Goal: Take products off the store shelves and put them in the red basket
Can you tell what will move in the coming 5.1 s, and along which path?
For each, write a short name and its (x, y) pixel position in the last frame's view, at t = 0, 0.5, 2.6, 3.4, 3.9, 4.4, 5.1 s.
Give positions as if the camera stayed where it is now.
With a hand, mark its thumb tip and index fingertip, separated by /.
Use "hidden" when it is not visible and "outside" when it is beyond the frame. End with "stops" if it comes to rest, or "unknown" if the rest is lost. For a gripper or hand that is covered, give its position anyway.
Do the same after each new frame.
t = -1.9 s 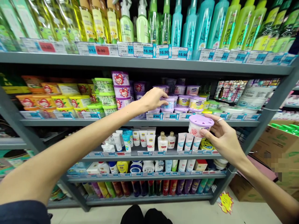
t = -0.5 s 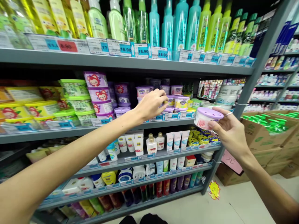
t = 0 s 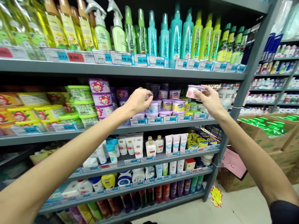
pink air freshener tub with purple lid: (195, 92) (183, 85) hidden hidden hidden hidden (174, 86)
left hand: (152, 97)/(154, 97) (161, 89)/(163, 87) outside unknown
right hand: (194, 91)/(197, 86) (180, 83)/(183, 83) unknown

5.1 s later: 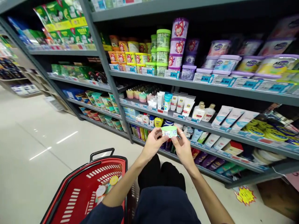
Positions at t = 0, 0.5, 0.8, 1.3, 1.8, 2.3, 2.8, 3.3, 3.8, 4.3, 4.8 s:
small tub with green lid: (169, 131) (178, 134) (187, 119) outside outside outside outside outside outside outside outside
left hand: (169, 135)/(165, 130) (173, 136)/(169, 127) (180, 123)/(177, 116) outside/(285, 45) outside outside outside outside outside outside outside/(296, 88)
right hand: (174, 135)/(174, 124) (180, 140)/(180, 126) (188, 127)/(190, 116) outside outside outside outside outside outside outside outside

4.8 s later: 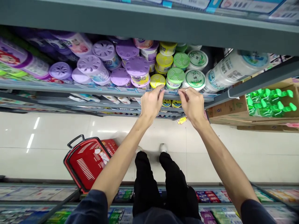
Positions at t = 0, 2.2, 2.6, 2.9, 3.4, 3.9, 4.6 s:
yellow tub with red cartoon fox: hidden (51, 162) outside outside outside outside outside
left hand: (164, 89)/(164, 87) (45, 158)/(57, 157) unknown
right hand: (180, 91)/(177, 92) (104, 160)/(108, 159) outside outside outside outside unknown

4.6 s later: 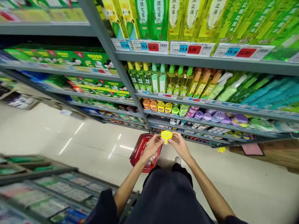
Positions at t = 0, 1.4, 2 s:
yellow tub with red cartoon fox: (166, 136) (159, 105) (161, 102)
left hand: (163, 139)/(162, 136) (158, 108)/(159, 104) (161, 106)/(159, 102)
right hand: (168, 139)/(170, 133) (157, 110)/(162, 100) (158, 106)/(163, 100)

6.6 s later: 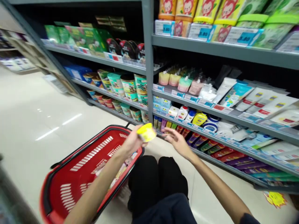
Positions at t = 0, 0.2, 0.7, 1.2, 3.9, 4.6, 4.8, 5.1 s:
yellow tub with red cartoon fox: hidden (165, 136) (175, 113) outside hidden outside stops
small flat tub with yellow lid: hidden hidden hidden hidden (101, 173) (136, 138) (155, 131) (173, 105)
right hand: (165, 138)/(162, 131) (170, 139)/(171, 126) (182, 120)/(186, 110) outside (178, 187)/(179, 188) (138, 141)/(141, 132) (157, 133)/(161, 126) (179, 111)/(183, 101)

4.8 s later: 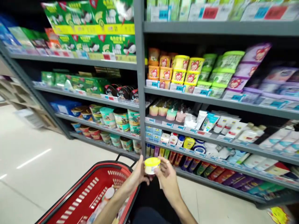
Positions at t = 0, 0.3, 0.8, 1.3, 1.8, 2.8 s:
small flat tub with yellow lid: (152, 166) (166, 141) (215, 144) outside outside outside
left hand: (146, 156)/(153, 166) (164, 145)/(162, 138) (213, 146)/(206, 138) outside outside outside
right hand: (155, 168)/(157, 159) (172, 147)/(173, 136) (223, 152)/(222, 138) outside outside outside

